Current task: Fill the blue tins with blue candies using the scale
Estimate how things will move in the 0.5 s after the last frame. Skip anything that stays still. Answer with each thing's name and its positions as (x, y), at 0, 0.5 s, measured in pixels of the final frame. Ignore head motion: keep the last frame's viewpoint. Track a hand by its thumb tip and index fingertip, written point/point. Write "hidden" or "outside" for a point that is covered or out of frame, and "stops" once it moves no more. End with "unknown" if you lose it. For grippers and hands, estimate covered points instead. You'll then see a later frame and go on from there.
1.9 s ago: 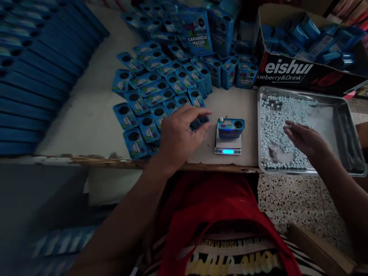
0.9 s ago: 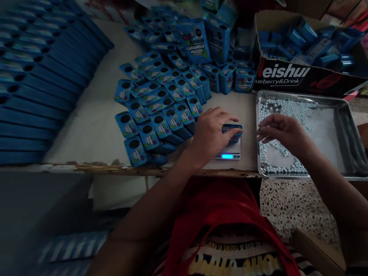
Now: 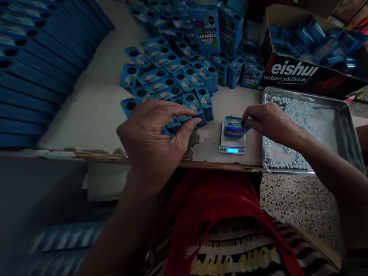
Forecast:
left hand: (197, 115)/(195, 116) (215, 115)/(216, 116)
right hand: (245, 121)/(240, 121) (267, 135)/(266, 122)

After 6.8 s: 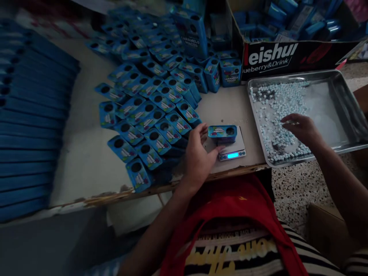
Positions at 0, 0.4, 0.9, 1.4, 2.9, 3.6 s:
blue candy tin: (222, 133) (260, 118) (252, 112) (229, 136) (231, 136) (240, 129)
left hand: (220, 145)/(206, 123) (251, 120)/(266, 119) (253, 120)/(243, 106) (231, 145)/(216, 127) (221, 144)/(208, 125) (229, 132)/(239, 123)
right hand: (280, 126)/(280, 122) (283, 104)/(269, 115) (272, 118)/(273, 117) (265, 121)/(268, 121) (256, 114)/(257, 117) (253, 124)/(252, 125)

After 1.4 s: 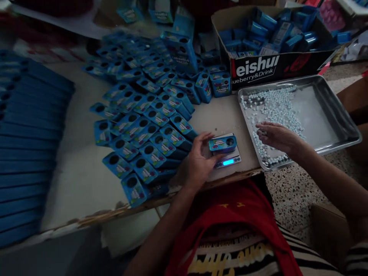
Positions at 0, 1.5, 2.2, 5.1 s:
blue candy tin: (223, 144) (225, 143) (232, 136) (225, 144)
left hand: (226, 153)/(210, 136) (216, 151)/(202, 135) (223, 140)/(232, 131) unknown
right hand: (256, 127)/(259, 127) (245, 122)/(247, 125) (245, 130)/(244, 132) (278, 144)/(283, 120)

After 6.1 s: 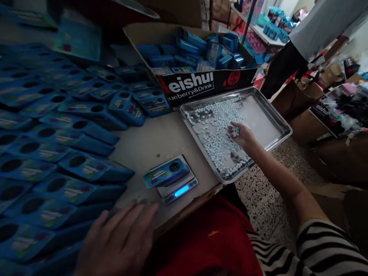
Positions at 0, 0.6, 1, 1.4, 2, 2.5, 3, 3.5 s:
blue candy tin: (165, 173) (165, 173) (165, 173) (183, 162) (189, 145) (158, 174) hidden hidden
left hand: (146, 227)/(154, 208) (136, 217)/(136, 203) (145, 206)/(123, 193) (175, 165)/(178, 154) (180, 150)/(183, 140) (169, 179)/(154, 172) unknown
right hand: (225, 120)/(230, 125) (229, 136)/(232, 129) (219, 137)/(222, 136) (210, 135)/(209, 136) (203, 139)/(202, 138) (212, 135)/(210, 130) (227, 135)/(226, 136) (222, 167)/(213, 158)

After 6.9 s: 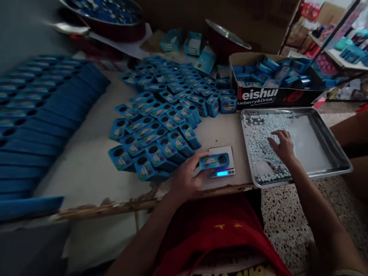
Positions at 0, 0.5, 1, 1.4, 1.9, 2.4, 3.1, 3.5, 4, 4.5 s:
blue candy tin: (214, 162) (221, 155) (221, 155) (221, 155) (221, 155) (242, 140) (235, 140) (235, 141) (235, 144) (217, 154)
blue candy tin: (120, 157) (120, 157) (131, 152) stops
blue candy tin: (144, 166) (144, 166) (157, 150) stops
left hand: (210, 169)/(209, 157) (164, 185)/(88, 179) (188, 154)/(129, 150) (159, 179)/(106, 166) (211, 164)/(195, 148) (232, 143)/(241, 137) (232, 147)/(240, 142) (229, 147)/(238, 140) (230, 149)/(238, 142) (221, 159)/(213, 150)
right hand: (267, 139)/(268, 134) (269, 161)/(265, 153) unknown

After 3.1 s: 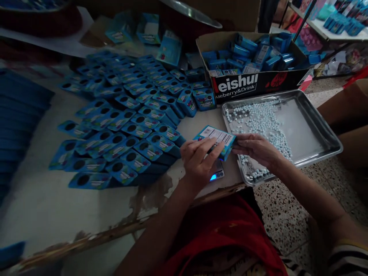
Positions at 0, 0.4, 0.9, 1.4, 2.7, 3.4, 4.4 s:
blue candy tin: (216, 142) (216, 142) (217, 145) (200, 160) (205, 156) (220, 152) (214, 143)
left hand: (214, 150)/(223, 142) (212, 149)/(220, 141) (213, 151)/(220, 143) (205, 164)/(195, 155) (209, 160)/(204, 136) (215, 155)/(220, 145) (220, 147)/(215, 139)
right hand: (232, 142)/(230, 139) (230, 143)/(228, 140) (230, 143)/(229, 141) (250, 138)/(250, 135) (255, 153)/(255, 144) (232, 143)/(229, 148) (241, 137)/(238, 136)

